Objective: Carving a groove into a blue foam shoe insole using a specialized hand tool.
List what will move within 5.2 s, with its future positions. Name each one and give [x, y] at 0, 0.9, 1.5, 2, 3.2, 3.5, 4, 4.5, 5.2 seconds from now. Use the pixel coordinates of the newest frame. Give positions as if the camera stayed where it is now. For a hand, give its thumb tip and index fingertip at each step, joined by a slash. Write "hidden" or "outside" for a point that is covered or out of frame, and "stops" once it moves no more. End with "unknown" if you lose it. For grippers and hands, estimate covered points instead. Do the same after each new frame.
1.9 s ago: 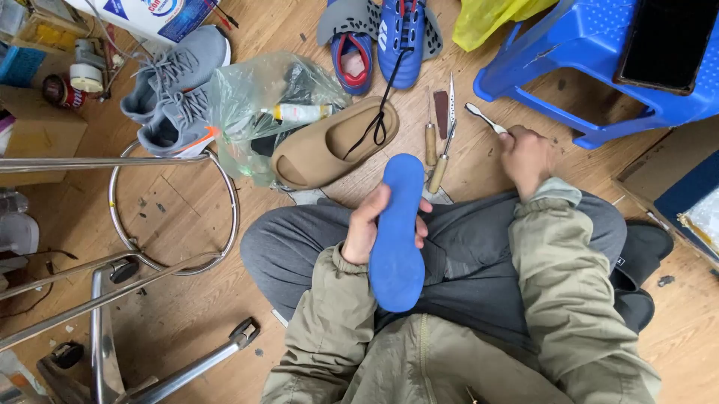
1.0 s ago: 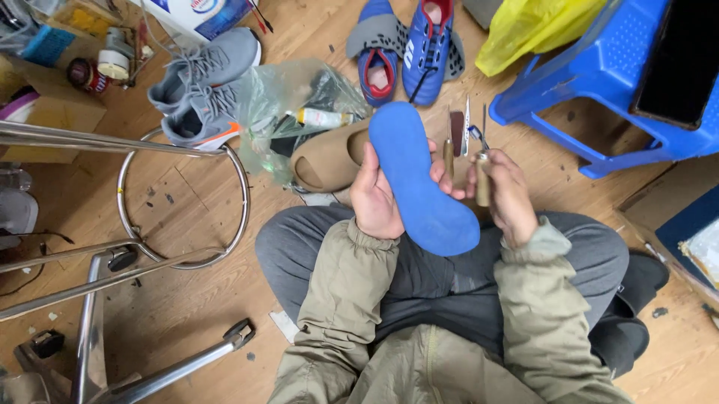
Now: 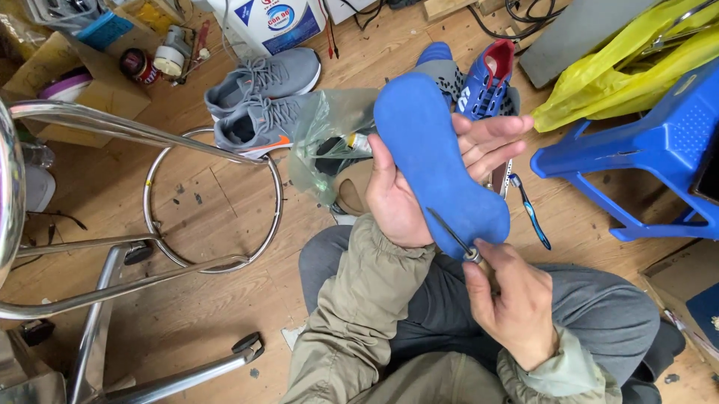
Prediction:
blue foam insole: [435, 168] [441, 175] [442, 179] [444, 181] [446, 182] [452, 185] [452, 185] [455, 186] [449, 188]
wooden-handled grooving tool: [472, 255] [481, 265] [504, 254] [514, 257] [509, 252] [516, 247] [527, 246] [533, 243] [506, 265]
left hand: [368, 131]/[464, 127] [372, 138]/[467, 131] [374, 139]/[471, 135] [375, 143]/[479, 143] [380, 159]/[487, 132] [385, 160]/[496, 138] [386, 163]/[495, 137] [388, 159]/[495, 137] [382, 161]/[487, 135]
right hand: [470, 264]/[480, 244] [475, 270]/[499, 260] [490, 259]/[508, 261] [501, 258]/[520, 258] [495, 248]/[509, 253] [500, 242]/[518, 243] [508, 241]/[527, 239] [512, 237]/[531, 235] [485, 255]/[499, 255]

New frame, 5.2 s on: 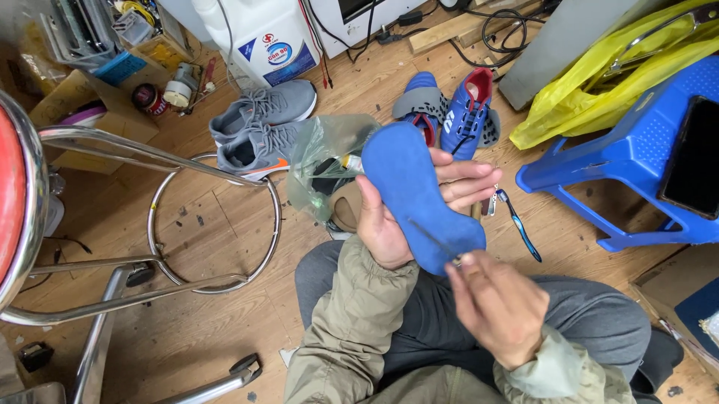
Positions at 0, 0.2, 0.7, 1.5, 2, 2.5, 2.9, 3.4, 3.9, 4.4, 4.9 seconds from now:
blue foam insole: [416, 200] [418, 199] [419, 203] [422, 206] [421, 209] [425, 208] [425, 208] [473, 293] [481, 327] stops
wooden-handled grooving tool: [458, 260] [452, 263] [459, 246] [462, 253] [464, 254] [482, 245] [459, 261] [601, 244] [610, 265] [591, 277] [592, 266]
left hand: [357, 177]/[446, 152] [360, 177]/[450, 152] [362, 180]/[438, 132] [369, 188]/[443, 138] [370, 192]/[443, 140] [373, 193]/[450, 140] [372, 191]/[446, 139] [451, 221]/[523, 259] [476, 254]/[518, 318] [472, 249]/[518, 314] [475, 247]/[524, 305]
right hand: [455, 263]/[466, 263] [449, 265]/[461, 260] [456, 250]/[471, 246] [460, 257]/[473, 256] [460, 258]/[474, 255] [475, 248]/[494, 245] [456, 264]/[469, 261] [612, 241]/[593, 230] [617, 258]/[606, 253] [597, 277]/[586, 268] [596, 259]/[590, 253]

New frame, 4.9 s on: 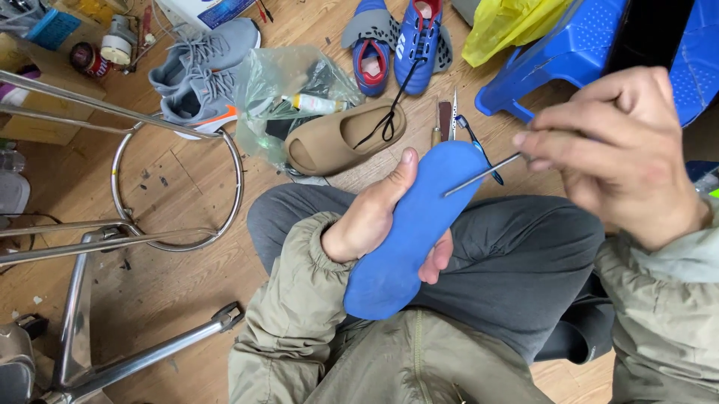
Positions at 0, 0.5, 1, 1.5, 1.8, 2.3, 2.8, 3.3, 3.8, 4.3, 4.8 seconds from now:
blue foam insole: [417, 230] [417, 224] [423, 222] [420, 217] [418, 218] [420, 221] [415, 214] [413, 211] [417, 210] stops
wooden-handled grooving tool: [525, 154] [526, 146] [534, 142] [518, 150] [517, 152] [514, 144] [522, 146] [508, 157] [503, 167] [505, 164] [497, 164]
left hand: [400, 150]/[460, 207] [402, 143]/[457, 198] [407, 143]/[465, 188] [399, 140]/[467, 187] [400, 141]/[465, 188] [403, 137]/[478, 168] [404, 140]/[459, 192] [405, 141]/[455, 187] [404, 141]/[456, 183] [407, 142]/[461, 185] [404, 140]/[460, 178]
right hand: [530, 147]/[521, 139] [533, 137]/[521, 132] [538, 137]/[531, 129] [530, 142]/[514, 135] [527, 146]/[513, 135] [516, 140]/[509, 131] [534, 138]/[521, 131] [522, 150]/[504, 149] [534, 170]/[500, 159] [525, 161]/[505, 154] [510, 169]/[493, 158]

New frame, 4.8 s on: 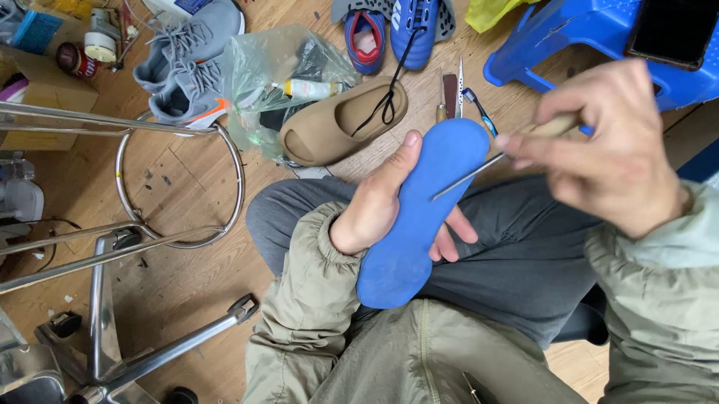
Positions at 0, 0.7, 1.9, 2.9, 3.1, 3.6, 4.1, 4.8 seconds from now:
blue foam insole: [424, 213] [423, 216] [423, 219] [392, 190] [389, 189] [373, 150] [365, 145] [375, 154]
wooden-handled grooving tool: [511, 149] [484, 169] [534, 157] [531, 159] [517, 159] [505, 168] [461, 196] [449, 202]
left hand: [400, 133]/[469, 166] [408, 132]/[477, 188] [409, 141]/[473, 190] [365, 116]/[439, 127] [357, 117]/[433, 134] [308, 114]/[388, 82] [296, 118]/[381, 84] [297, 124]/[371, 88]
right hand: [527, 153]/[506, 144] [506, 171]/[476, 161] [550, 148]/[529, 150] [519, 167]/[532, 146] [509, 168]/[520, 145] [501, 183]/[505, 152] [463, 220]/[479, 192] [451, 216]/[472, 208]

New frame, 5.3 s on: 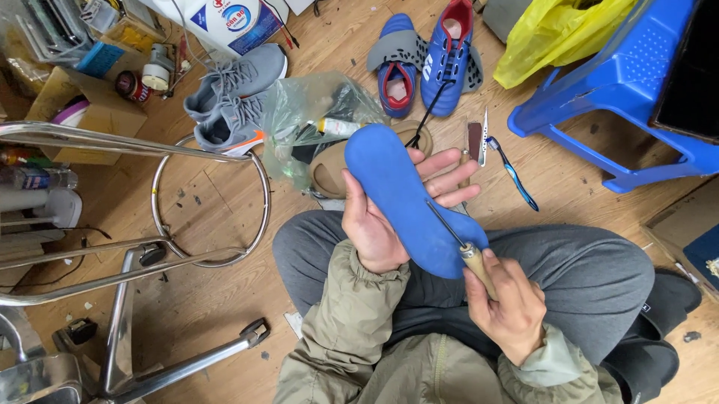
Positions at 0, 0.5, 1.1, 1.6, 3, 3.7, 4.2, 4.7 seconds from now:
blue foam insole: [410, 203] [412, 214] [415, 221] [406, 216] [413, 223] [406, 221] [382, 183] [428, 178]
wooden-handled grooving tool: [467, 249] [463, 248] [462, 251] [465, 264] [462, 256] [462, 267] [503, 301] [485, 220]
left hand: [342, 171]/[421, 151] [346, 176]/[429, 161] [352, 187]/[431, 170] [338, 181]/[422, 164] [351, 190]/[434, 173] [341, 186]/[422, 168] [323, 145]/[399, 127] [388, 174]/[467, 165]
right hand: [471, 268]/[489, 257] [468, 266]/[485, 255] [467, 270]/[484, 259] [470, 281]/[487, 270] [467, 273]/[484, 262] [467, 283]/[483, 274] [504, 319]/[529, 309] [486, 246]/[485, 226]

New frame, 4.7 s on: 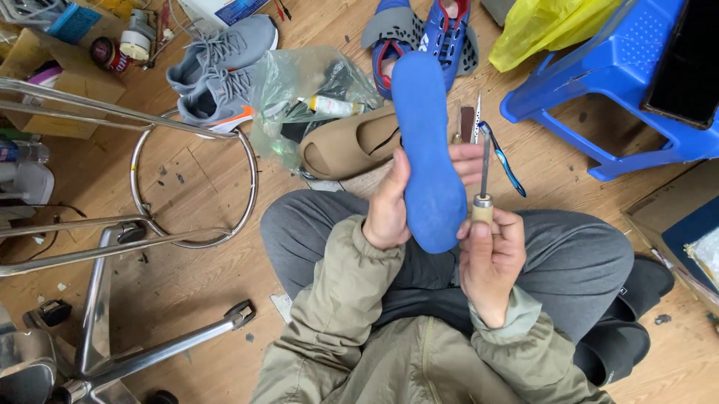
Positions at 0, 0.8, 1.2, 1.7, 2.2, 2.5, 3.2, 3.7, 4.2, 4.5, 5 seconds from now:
blue foam insole: [428, 154] [435, 195] [438, 206] [454, 210] [459, 214] [459, 213] [464, 208] stops
wooden-handled grooving tool: [483, 200] [507, 185] [513, 187] [509, 199] [531, 177] [553, 162] [546, 162] [544, 160] [546, 162] [531, 185] [555, 178]
left hand: [387, 149]/[468, 141] [387, 202]/[447, 196] [394, 205]/[454, 199] [408, 209]/[469, 207] [381, 175]/[473, 180] [380, 180]/[471, 177] [388, 179]/[475, 173] [388, 177]/[477, 169] [386, 177]/[475, 166] [387, 179]/[474, 170] [389, 179]/[471, 170]
right hand: [484, 226]/[483, 206] [547, 186]/[522, 163] [562, 187]/[534, 166] [549, 190]/[528, 177] [577, 157]/[552, 151] [580, 149]/[577, 136] [578, 148]/[566, 134] [573, 146]/[566, 136] [569, 150]/[569, 138] [561, 179]/[553, 164] [601, 156]/[580, 154]

